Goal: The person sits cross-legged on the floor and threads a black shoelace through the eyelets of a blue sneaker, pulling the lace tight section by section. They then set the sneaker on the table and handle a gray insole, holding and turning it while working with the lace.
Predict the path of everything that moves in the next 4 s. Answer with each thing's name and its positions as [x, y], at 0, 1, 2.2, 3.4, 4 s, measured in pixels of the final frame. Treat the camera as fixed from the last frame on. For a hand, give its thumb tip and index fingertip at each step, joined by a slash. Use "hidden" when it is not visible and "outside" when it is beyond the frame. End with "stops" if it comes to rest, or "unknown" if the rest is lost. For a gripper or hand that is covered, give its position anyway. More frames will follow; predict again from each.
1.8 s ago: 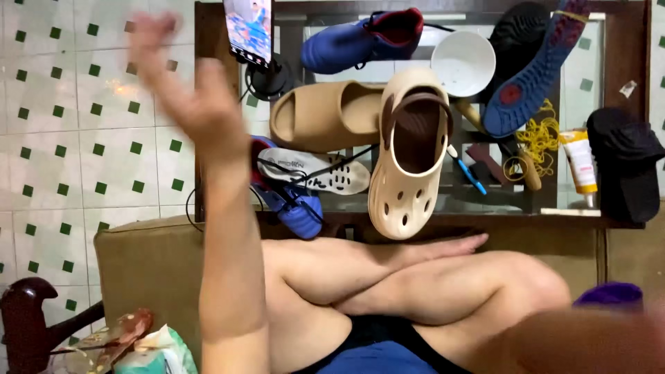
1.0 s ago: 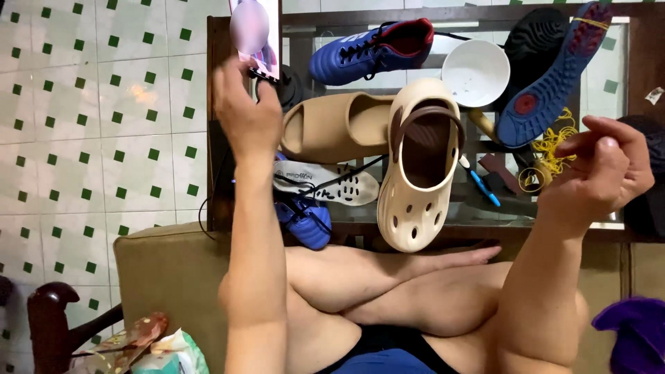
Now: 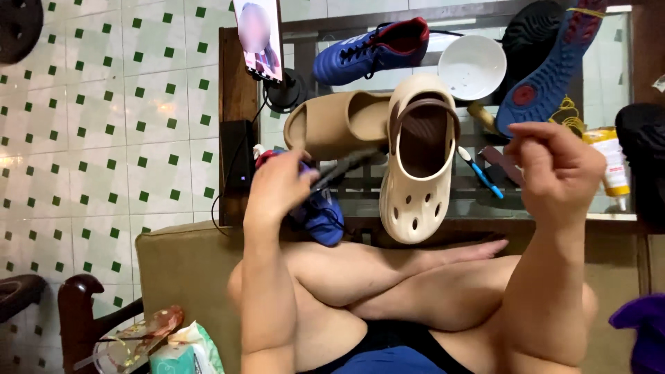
blue sneaker with red lining: [315, 206] [312, 212] [466, 142] [465, 159] [458, 160]
gray perforated insole: [341, 168] [324, 202] [420, 154] [441, 145] [435, 144]
black shoelace: [338, 175] [330, 198] [418, 187] [399, 180] [454, 111]
left hand: [311, 177]/[306, 162] [304, 201]/[299, 202] [403, 183]/[407, 189] [410, 195]/[420, 194] [433, 194]/[449, 175]
right hand: [529, 144]/[515, 130] [354, 176]/[345, 183] [463, 165]/[465, 149] [482, 135]/[484, 118] [471, 136]/[477, 107]

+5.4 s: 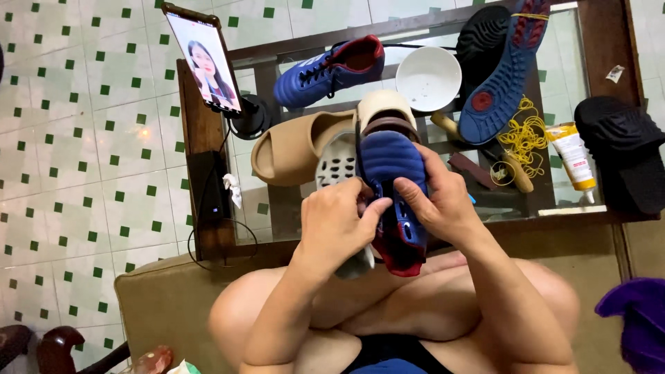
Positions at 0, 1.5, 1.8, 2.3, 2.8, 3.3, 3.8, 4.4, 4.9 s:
blue sneaker with red lining: [396, 199] [397, 200] [394, 196] [396, 188] [399, 182] [396, 185] [397, 185] stops
gray perforated insole: [341, 187] [335, 187] [335, 188] [335, 184] [333, 182] [333, 183] [355, 223] [389, 266] [387, 266]
black shoelace: [362, 171] [351, 170] [350, 163] [355, 161] [364, 167] [367, 167] [370, 177] [378, 181] [381, 180]
left hand: [384, 204]/[367, 201] [388, 195]/[368, 188] [376, 194]/[369, 191] [379, 190]/[378, 186] [384, 194]/[385, 187] [381, 193]/[383, 186] [384, 201]/[359, 154] [389, 202]/[356, 154] [390, 202]/[363, 153]
right hand: [395, 182]/[402, 144] [399, 179]/[409, 154] [408, 166]/[406, 146] [393, 179]/[394, 181] [406, 177]/[398, 186] [398, 177]/[401, 187] [394, 188]/[399, 175] [396, 206]/[414, 208] [404, 202]/[412, 205]

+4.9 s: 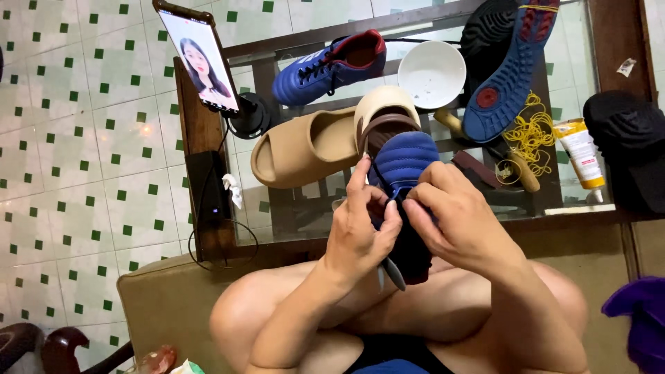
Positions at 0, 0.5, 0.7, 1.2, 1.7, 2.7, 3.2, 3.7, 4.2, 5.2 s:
blue sneaker with red lining: [403, 189] [403, 188] [403, 191] [401, 188] [404, 186] [398, 194] [393, 189] [393, 188] [374, 193] [379, 193]
gray perforated insole: [389, 270] [389, 271] [389, 271] [384, 273] [390, 273] [375, 274] [388, 263] [397, 265] [375, 263] [379, 267]
black shoelace: [382, 182] [384, 184] [384, 184] [384, 188] [390, 190] [404, 207] [401, 195] [402, 190] [394, 188] [405, 188]
left hand: [391, 204]/[363, 155] [390, 204]/[366, 155] [389, 203]/[363, 154] [385, 201]/[357, 153] [393, 204]/[368, 158] [377, 195]/[377, 174] [378, 194]/[381, 177] [390, 195]/[381, 184] [335, 161]/[373, 158] [350, 173]/[371, 155]
right hand: [406, 204]/[414, 208] [399, 191]/[406, 193] [407, 193]/[409, 204] [399, 211]/[403, 208] [397, 190]/[402, 193] [439, 208]/[435, 212] [404, 195]/[410, 187] [413, 181]/[413, 183] [400, 180]/[396, 184] [411, 175]/[412, 141]

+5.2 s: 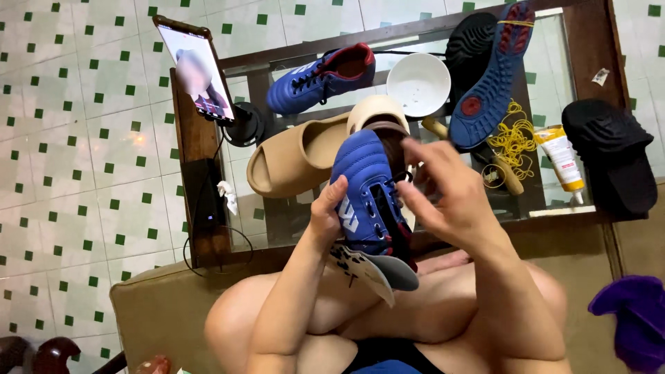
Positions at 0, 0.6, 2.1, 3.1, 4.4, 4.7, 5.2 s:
blue sneaker with red lining: [371, 197] [372, 198] [363, 196] [370, 190] [383, 178] stops
gray perforated insole: [372, 270] [371, 273] [371, 267] [379, 261] [401, 261] [392, 268] [399, 263]
black shoelace: [395, 192] [397, 190] [390, 190] [407, 167] [412, 173] [412, 174] [411, 178]
left hand: [342, 179]/[363, 160] [346, 179]/[364, 157] [330, 179]/[359, 165] [339, 181]/[360, 146] [393, 196]/[393, 178] [393, 194]/[392, 192] [401, 205]/[395, 197]
right hand: [400, 180]/[401, 146] [397, 180]/[396, 176] [379, 199]/[387, 182] [400, 185]/[400, 185] [403, 193]/[406, 186] [401, 195]/[402, 190] [409, 193]/[411, 191]

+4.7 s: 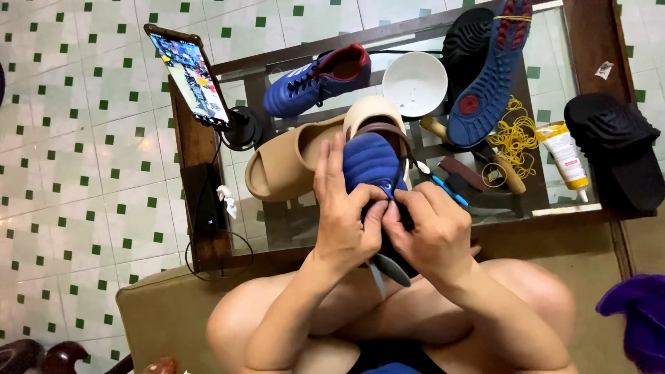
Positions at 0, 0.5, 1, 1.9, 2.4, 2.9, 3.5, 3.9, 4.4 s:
blue sneaker with red lining: [375, 182] [378, 185] [378, 189] [377, 196] [400, 190] [385, 198] [377, 197] [378, 195] [383, 190]
gray perforated insole: [387, 270] [393, 266] [390, 262] [382, 272] [391, 254] [393, 271] [384, 278] [377, 273] [375, 255]
black shoelace: [405, 177] [404, 181] [397, 206] [387, 214] [363, 206] [384, 213] [382, 214] [378, 217] [343, 213]
left hand: [387, 197]/[386, 195] [394, 208]/[389, 200] [382, 215]/[388, 217] [388, 215]/[378, 215] [384, 237]/[381, 215] [390, 217]/[382, 210] [385, 220]/[379, 215] [378, 213]/[372, 217] [333, 206]/[336, 202]
right hand: [395, 198]/[396, 193] [402, 196]/[404, 193] [412, 193]/[413, 189] [398, 209]/[401, 211] [427, 200]/[432, 196] [406, 213]/[404, 212] [398, 213]/[403, 197] [398, 207]/[394, 196] [412, 188]/[403, 174]

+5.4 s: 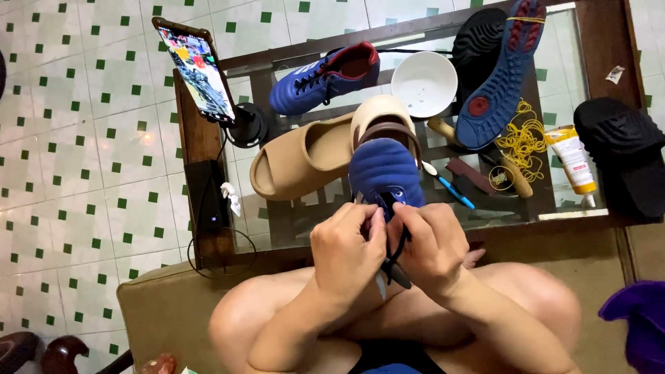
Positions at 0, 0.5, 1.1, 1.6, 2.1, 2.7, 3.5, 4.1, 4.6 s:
blue sneaker with red lining: [387, 192] [394, 190] [405, 190] [403, 196] [408, 191] [430, 181] [414, 175] [409, 179] [406, 180]
gray perforated insole: [391, 274] [392, 269] [382, 261] [385, 267] [391, 268] [397, 249] [400, 254] [398, 265] [393, 268]
black shoelace: [399, 244] [412, 229] [418, 219] [412, 217] [462, 202] [391, 251] [378, 230] [375, 194] [377, 196]
left hand: [380, 211]/[383, 212] [383, 222]/[371, 229] [384, 213]/[384, 195] [385, 214]/[383, 219] [393, 220]/[401, 232] [382, 263]/[386, 278] [408, 228]/[380, 169] [396, 215]/[374, 168] [402, 218]/[377, 168]
right hand: [402, 203]/[392, 198] [404, 200]/[424, 168] [390, 195]/[435, 133] [396, 207]/[442, 141] [409, 199]/[440, 134] [432, 179]/[457, 123] [424, 184]/[464, 119] [426, 189]/[459, 120] [411, 191]/[450, 125]

